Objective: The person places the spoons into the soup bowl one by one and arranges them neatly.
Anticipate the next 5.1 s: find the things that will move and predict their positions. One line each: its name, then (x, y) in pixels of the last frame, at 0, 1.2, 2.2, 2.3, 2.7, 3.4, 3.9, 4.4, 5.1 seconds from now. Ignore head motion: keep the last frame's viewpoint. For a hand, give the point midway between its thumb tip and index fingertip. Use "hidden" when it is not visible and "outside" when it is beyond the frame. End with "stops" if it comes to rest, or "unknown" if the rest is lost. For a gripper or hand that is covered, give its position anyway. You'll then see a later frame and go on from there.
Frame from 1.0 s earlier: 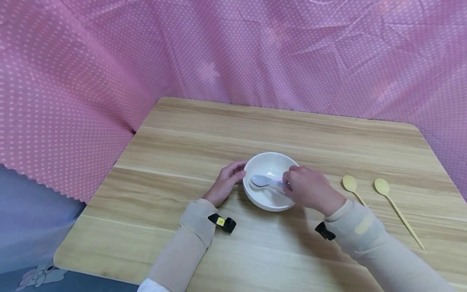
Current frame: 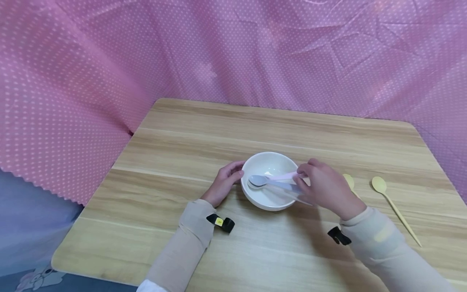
yellow oval-headed spoon: (353, 190) (353, 190) (353, 190) (353, 190) (353, 190) (353, 190) (353, 190) (353, 190) (371, 200)
right hand: (293, 177) (314, 184) (329, 199) (331, 200) (337, 204) (357, 212) (371, 216) (376, 222) (376, 223)

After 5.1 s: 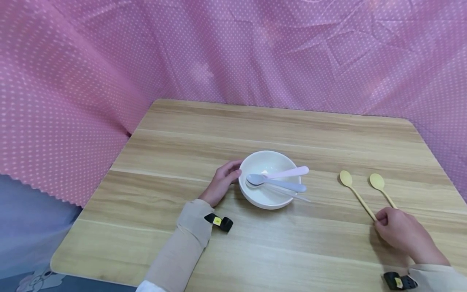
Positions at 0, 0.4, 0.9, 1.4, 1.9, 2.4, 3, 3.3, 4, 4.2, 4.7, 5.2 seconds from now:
yellow oval-headed spoon: (360, 199) (362, 194) (359, 193) (350, 191) (340, 185) (330, 179) (307, 182) (299, 182) (289, 179) (286, 180) (281, 181) (278, 181)
right hand: (373, 220) (373, 219) (372, 214) (366, 210) (357, 204) (346, 197) (326, 195) (319, 194) (311, 190) (308, 189) (302, 188) (299, 186)

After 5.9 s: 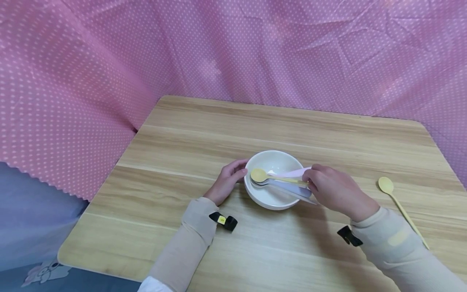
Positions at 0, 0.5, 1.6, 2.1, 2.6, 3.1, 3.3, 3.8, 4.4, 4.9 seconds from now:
right hand: (304, 185) (310, 185) (327, 193) (336, 199) (348, 205) (362, 213) (368, 215) (387, 222) (408, 228) (414, 229)

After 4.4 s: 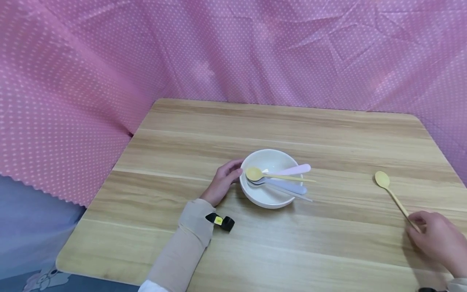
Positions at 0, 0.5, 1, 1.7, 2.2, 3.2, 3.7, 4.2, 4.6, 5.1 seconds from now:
yellow round-headed spoon: (399, 204) (399, 205) (397, 205) (392, 203) (375, 192) (314, 169) (299, 167) (288, 168) (273, 175) (269, 178)
right hand: (404, 222) (409, 223) (411, 224) (402, 224) (387, 213) (336, 188) (324, 184) (314, 184) (305, 188) (300, 188)

